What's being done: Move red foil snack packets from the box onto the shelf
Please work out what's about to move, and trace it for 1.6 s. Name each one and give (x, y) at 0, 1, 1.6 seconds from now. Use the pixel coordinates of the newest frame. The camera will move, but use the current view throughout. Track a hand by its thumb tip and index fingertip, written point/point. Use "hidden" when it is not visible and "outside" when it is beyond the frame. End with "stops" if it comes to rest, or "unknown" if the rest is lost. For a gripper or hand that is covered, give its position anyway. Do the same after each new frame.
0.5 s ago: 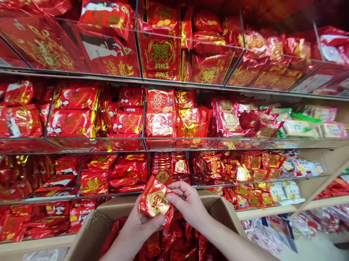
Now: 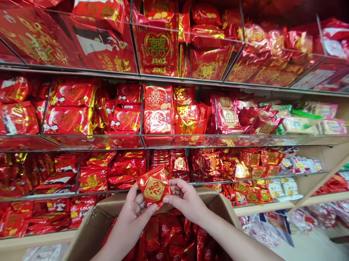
red foil snack packet with gold emblem: (154, 188) (164, 194) (162, 186)
left hand: (156, 202)/(146, 180) (155, 204)/(151, 183) (148, 198)/(145, 188)
right hand: (163, 199)/(164, 187) (171, 190)/(170, 182) (173, 179)/(175, 175)

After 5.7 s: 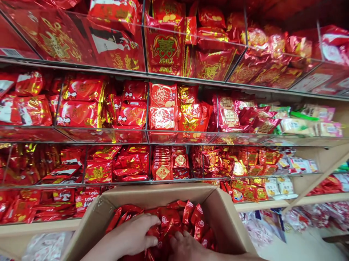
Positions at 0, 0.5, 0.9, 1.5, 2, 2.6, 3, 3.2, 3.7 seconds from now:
red foil snack packet with gold emblem: hidden (165, 226) (171, 218) (178, 195) (172, 211) (172, 209) (171, 212) (180, 172) (159, 171)
left hand: (156, 242)/(162, 225) (167, 245)/(176, 210) (168, 217)/(175, 207) (165, 198)/(172, 191) (170, 206)/(170, 189) (166, 200)/(167, 190) (168, 201)/(171, 195) (164, 200)/(166, 195) (172, 224)/(176, 217)
right hand: outside/(171, 249) (171, 240)/(170, 229) unknown

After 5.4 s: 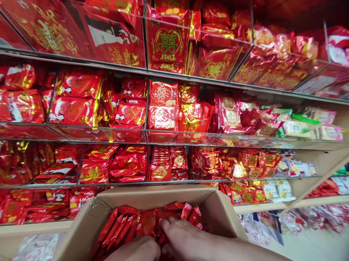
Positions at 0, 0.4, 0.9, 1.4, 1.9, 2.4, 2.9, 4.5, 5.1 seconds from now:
red foil snack packet with gold emblem: hidden (163, 226) (162, 220) (165, 207) (180, 167) (176, 161) hidden hidden hidden
left hand: outside (157, 225)/(163, 205) (155, 230)/(165, 196) (156, 196)/(158, 182) (155, 195)/(156, 183) (159, 214)/(166, 206) (159, 233)/(169, 224) unknown
right hand: (168, 253)/(163, 231) (172, 216)/(166, 218) (171, 201)/(170, 198) (177, 196)/(176, 180) (186, 171)/(185, 160) (178, 167)/(179, 156) (177, 163)/(179, 150) (174, 163)/(175, 148) (176, 159)/(176, 148)

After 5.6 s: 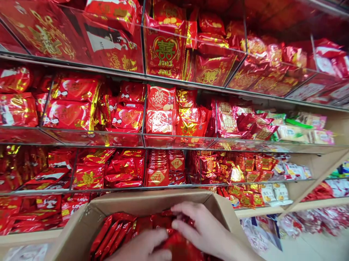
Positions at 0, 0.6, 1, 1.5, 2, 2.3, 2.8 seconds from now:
red foil snack packet with gold emblem: (176, 243) (175, 220) (177, 212) (174, 208) (174, 208) (176, 204) (176, 163)
right hand: (177, 218)/(169, 208) (186, 205)/(184, 211) (190, 203)/(189, 210) (190, 203)/(194, 211) (190, 208)/(190, 191) (191, 207)/(191, 197) (186, 163)/(185, 163)

